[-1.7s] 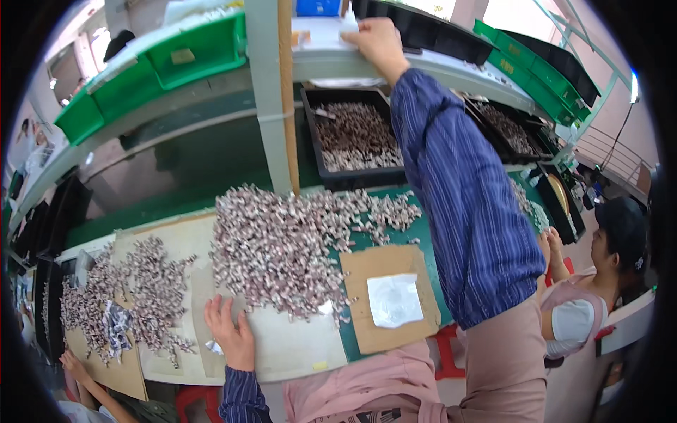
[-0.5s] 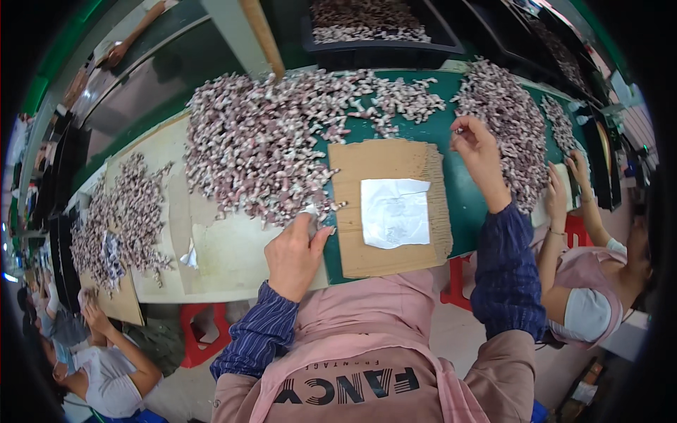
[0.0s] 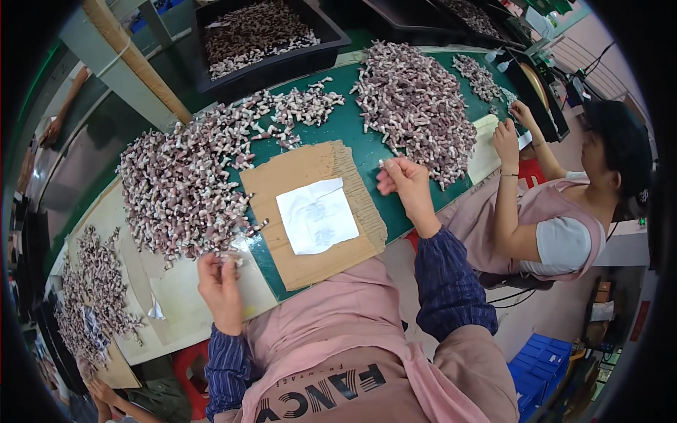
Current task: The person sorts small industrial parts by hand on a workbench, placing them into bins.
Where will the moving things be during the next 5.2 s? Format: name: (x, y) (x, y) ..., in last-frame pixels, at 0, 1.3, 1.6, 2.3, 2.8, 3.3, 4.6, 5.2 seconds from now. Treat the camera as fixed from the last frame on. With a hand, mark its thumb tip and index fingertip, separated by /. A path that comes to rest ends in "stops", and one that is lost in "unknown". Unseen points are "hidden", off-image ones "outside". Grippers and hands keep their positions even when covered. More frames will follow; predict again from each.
mauve and white toy figurine: (228, 260) (295, 284) (294, 288) (302, 269) (302, 270) (303, 280) (186, 292) (155, 290)
small white figurine part: (381, 164) (343, 235) (336, 234) (338, 234) (312, 264) (313, 278) hidden hidden
left hand: (230, 260)/(225, 258) (290, 282)/(300, 271) (288, 287)/(297, 276) (295, 270)/(301, 265) (298, 268)/(302, 269) (299, 276)/(301, 279) (174, 285)/(177, 291) (191, 276)/(187, 270)
right hand: (385, 161)/(379, 166) (353, 243)/(346, 233) (347, 236)/(341, 228) (345, 240)/(341, 232) (325, 268)/(321, 259) (322, 283)/(318, 276) (354, 123)/(349, 116) (334, 121)/(335, 115)

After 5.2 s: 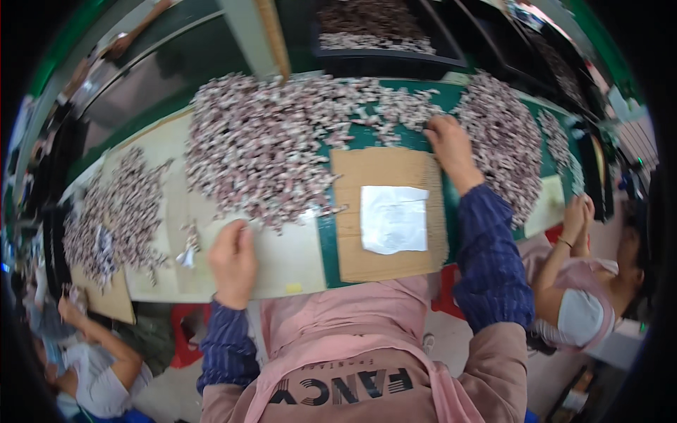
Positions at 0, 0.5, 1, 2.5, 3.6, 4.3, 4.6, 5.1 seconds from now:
mauve and white toy figurine: hidden (264, 214) (257, 240) (350, 281) (355, 282) (361, 253) (359, 257) (355, 269)
small white figurine part: hidden (443, 158) (446, 210) (390, 264) (409, 238) (375, 254) (371, 257) (367, 271)
left hand: (240, 234)/(238, 226) (267, 231)/(264, 218) (267, 249)/(255, 247) (332, 266)/(354, 273) (346, 273)/(356, 273) (351, 244)/(357, 250) (353, 249)/(357, 253) (355, 265)/(354, 268)
right hand: (426, 132)/(429, 126) (447, 165)/(447, 160) (450, 216)/(449, 211) (399, 269)/(400, 260) (416, 247)/(412, 240) (385, 261)/(387, 253) (381, 263)/(383, 255) (370, 279)/(374, 272)

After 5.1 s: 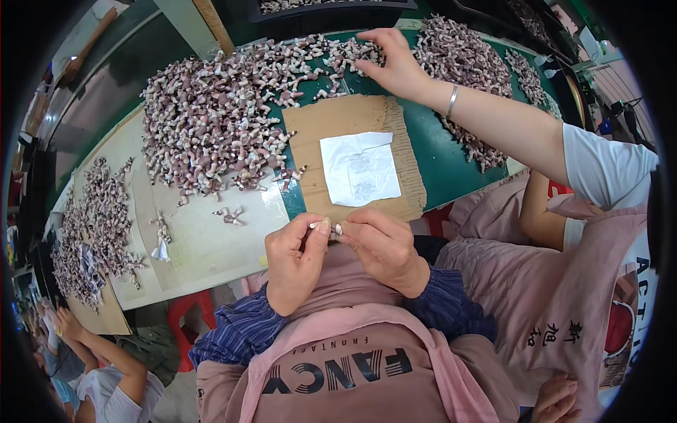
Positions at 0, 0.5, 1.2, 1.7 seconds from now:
mauve and white toy figurine: (326, 228) (322, 243) (212, 218) (162, 219)
small white figurine part: (338, 228) (334, 242) hidden hidden
left hand: (325, 224)/(326, 228) (318, 233)/(313, 256) (201, 214)/(211, 224) (161, 212)/(149, 201)
right hand: (344, 237)/(346, 228) (341, 251)/(343, 238) (368, 182)/(366, 168) (404, 92)/(399, 67)

